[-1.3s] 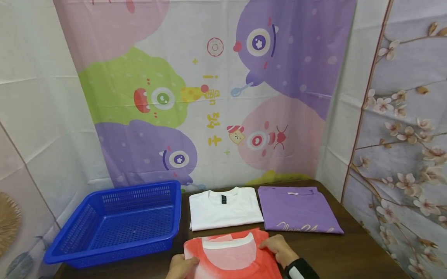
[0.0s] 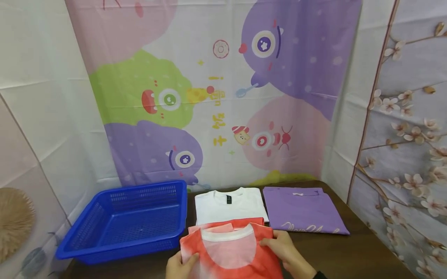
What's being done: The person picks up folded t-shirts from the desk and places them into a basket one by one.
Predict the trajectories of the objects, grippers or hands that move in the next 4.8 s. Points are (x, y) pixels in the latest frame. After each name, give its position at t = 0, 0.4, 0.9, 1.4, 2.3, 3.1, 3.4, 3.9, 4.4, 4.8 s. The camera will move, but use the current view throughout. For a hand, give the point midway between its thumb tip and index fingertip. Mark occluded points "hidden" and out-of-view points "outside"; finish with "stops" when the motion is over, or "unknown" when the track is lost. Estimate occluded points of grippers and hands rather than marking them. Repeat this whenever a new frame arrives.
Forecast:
red and pink folded t-shirt: (230, 257) (218, 252) (194, 247) (174, 241) (143, 232) (131, 213) (130, 210) (125, 209) (125, 216) (125, 221)
left hand: (194, 249) (178, 247) (154, 245) (132, 241) (104, 227) (90, 210) (89, 206) (87, 205) (86, 213) (85, 224)
right hand: (257, 237) (247, 231) (226, 223) (209, 216) (183, 202) (172, 189) (169, 187) (166, 189) (164, 198) (162, 206)

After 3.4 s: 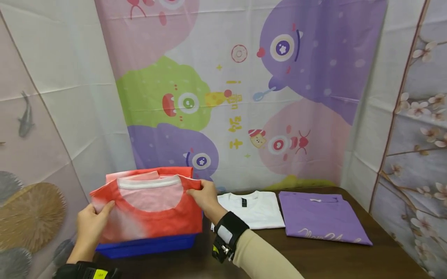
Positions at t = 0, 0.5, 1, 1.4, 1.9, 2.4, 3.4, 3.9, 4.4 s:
red and pink folded t-shirt: (150, 208) (146, 206) (145, 213) (146, 218) (146, 221) (149, 221) (163, 220) (157, 225) (156, 223)
left hand: (114, 202) (112, 201) (110, 209) (109, 219) (111, 226) (115, 226) (140, 208) (123, 214) (130, 216)
right hand: (187, 187) (184, 189) (182, 198) (180, 205) (180, 212) (185, 210) (213, 207) (218, 209) (219, 212)

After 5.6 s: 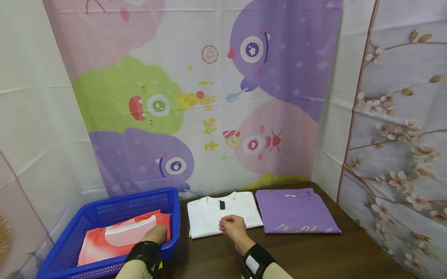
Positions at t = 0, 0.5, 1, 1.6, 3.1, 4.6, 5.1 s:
white folded t-shirt: (223, 214) (223, 214) (223, 214) (223, 214) (225, 215) (226, 220) (226, 228)
right hand: (218, 217) (220, 219) (219, 220) (221, 222) (253, 221) (257, 225) (256, 233)

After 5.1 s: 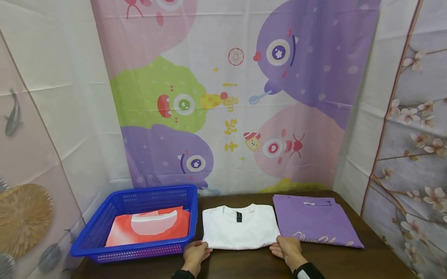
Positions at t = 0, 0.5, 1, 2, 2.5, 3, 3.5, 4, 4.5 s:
white folded t-shirt: (241, 228) (241, 228) (241, 234) (241, 249) (242, 257) (241, 266) stops
left hand: (205, 238) (205, 237) (204, 243) (199, 251) (198, 263) unknown
right hand: (272, 236) (273, 236) (274, 242) (274, 249) (277, 259) (282, 269) (280, 263) (274, 248) (270, 246)

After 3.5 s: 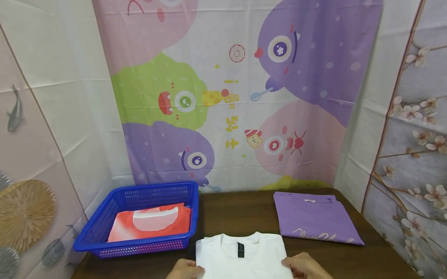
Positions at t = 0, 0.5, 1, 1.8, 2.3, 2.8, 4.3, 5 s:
white folded t-shirt: (242, 262) (243, 262) (243, 262) (245, 261) (245, 260) (244, 260) (217, 253) (197, 248)
left hand: (199, 264) (202, 252) (203, 250) (206, 247) (205, 248) (202, 248) (174, 241) (154, 233)
right hand: (280, 259) (274, 244) (271, 242) (273, 243) (275, 241) (276, 241) (253, 229) (233, 224)

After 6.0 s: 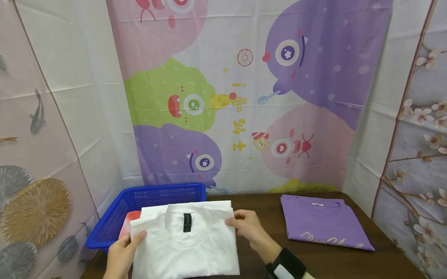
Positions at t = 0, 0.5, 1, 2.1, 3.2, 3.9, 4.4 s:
white folded t-shirt: (185, 240) (177, 235) (165, 226) (150, 208) (150, 215) (150, 219) (158, 217)
left hand: (146, 225) (137, 218) (124, 211) (108, 196) (110, 209) (111, 221) (122, 213)
right hand: (224, 216) (216, 210) (205, 202) (189, 189) (188, 203) (186, 212) (198, 212)

